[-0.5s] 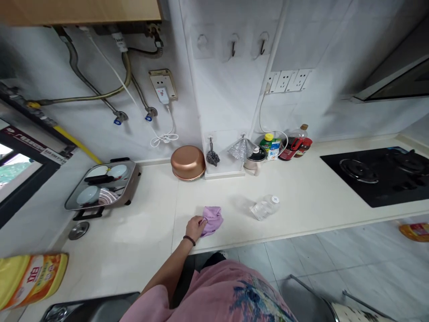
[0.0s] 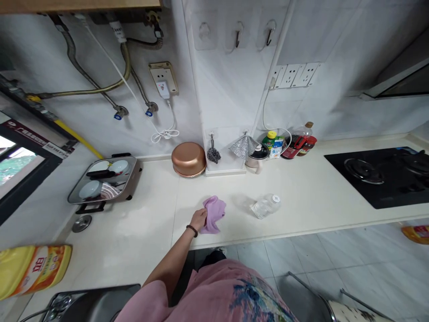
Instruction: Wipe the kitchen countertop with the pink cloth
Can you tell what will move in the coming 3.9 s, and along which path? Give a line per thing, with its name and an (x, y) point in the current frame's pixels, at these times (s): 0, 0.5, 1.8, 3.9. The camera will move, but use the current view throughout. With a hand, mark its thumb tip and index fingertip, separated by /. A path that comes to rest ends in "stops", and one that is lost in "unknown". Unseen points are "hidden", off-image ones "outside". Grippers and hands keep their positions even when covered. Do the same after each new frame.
pink cloth: (214, 214) (216, 216) (219, 218) (207, 208)
left hand: (210, 210)/(210, 215) (209, 222)/(211, 221) (203, 230)/(204, 221) (205, 201)/(203, 201)

